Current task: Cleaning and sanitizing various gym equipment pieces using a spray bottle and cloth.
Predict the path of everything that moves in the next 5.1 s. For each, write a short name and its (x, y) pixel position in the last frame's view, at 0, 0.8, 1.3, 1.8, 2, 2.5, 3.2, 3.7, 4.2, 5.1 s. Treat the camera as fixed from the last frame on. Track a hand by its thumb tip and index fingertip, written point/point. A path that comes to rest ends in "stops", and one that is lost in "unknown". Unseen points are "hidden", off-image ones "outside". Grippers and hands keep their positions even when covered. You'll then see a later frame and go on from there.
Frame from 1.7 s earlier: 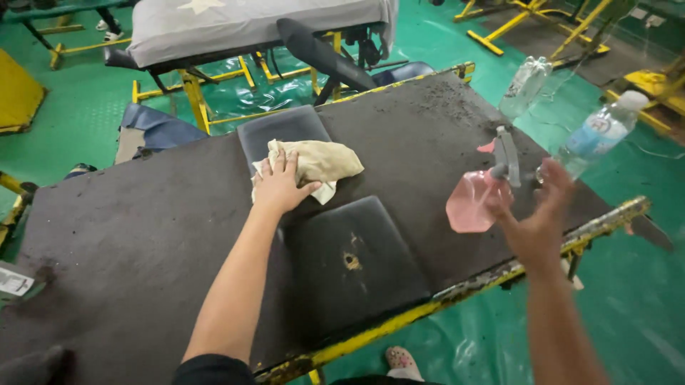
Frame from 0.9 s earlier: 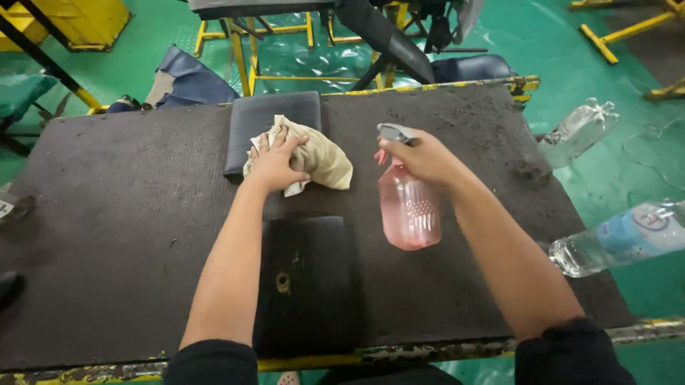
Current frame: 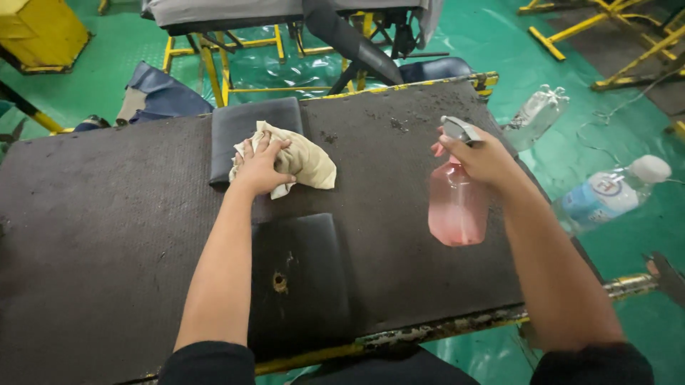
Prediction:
beige cloth: (289, 159) (293, 154) (338, 160) (344, 143) (350, 137) (348, 126) (273, 166) (15, 380) outside outside
pink spray bottle: (458, 195) (484, 211) (484, 211) (484, 211) (484, 211) hidden hidden hidden hidden hidden
left hand: (293, 183)/(289, 142) (297, 178)/(294, 138) (344, 183)/(336, 136) (358, 165)/(355, 130) (361, 144)/(363, 121) (357, 139)/(350, 117) (267, 184)/(268, 165) outside/(22, 378) outside outside
right hand: (444, 139)/(439, 135) (508, 196)/(602, 175) (342, 181)/(347, 154) (356, 158)/(366, 127) (363, 146)/(373, 116) (359, 135)/(362, 108) (287, 159)/(282, 150) (62, 344)/(25, 330) (1, 381)/outside (15, 373)/outside

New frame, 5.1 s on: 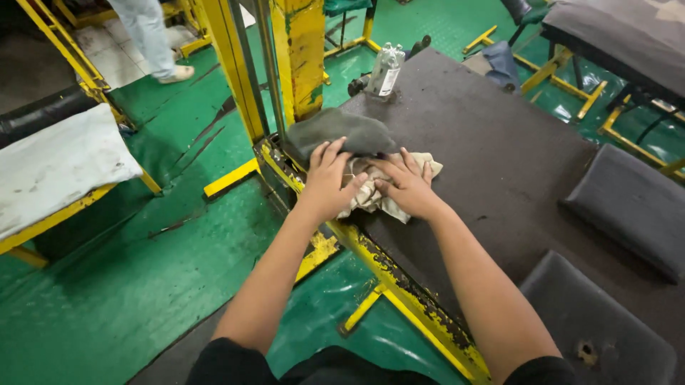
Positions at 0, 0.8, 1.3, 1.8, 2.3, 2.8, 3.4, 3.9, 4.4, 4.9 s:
beige cloth: (383, 185) (411, 159) stops
dark gray rag: (342, 133) (358, 142) (388, 138) (399, 215) (378, 285) (269, 232) (267, 166) (291, 140) (308, 104) (303, 117)
left hand: (364, 178)/(347, 156) (358, 182)/(356, 171) (363, 185)/(368, 166) (376, 252)/(372, 232) (369, 283)/(364, 259) (267, 246)/(262, 232) (280, 163)/(289, 157) (299, 149)/(301, 150) (302, 133)/(312, 123) (299, 161)/(313, 139)
right hand: (376, 186)/(371, 164) (384, 185)/(385, 170) (402, 171)/(402, 151) (392, 263)/(409, 222) (382, 297)/(404, 283) (288, 248)/(299, 235) (272, 203)/(278, 197) (282, 187)/(300, 170) (273, 172)/(297, 154) (279, 179)/(312, 167)

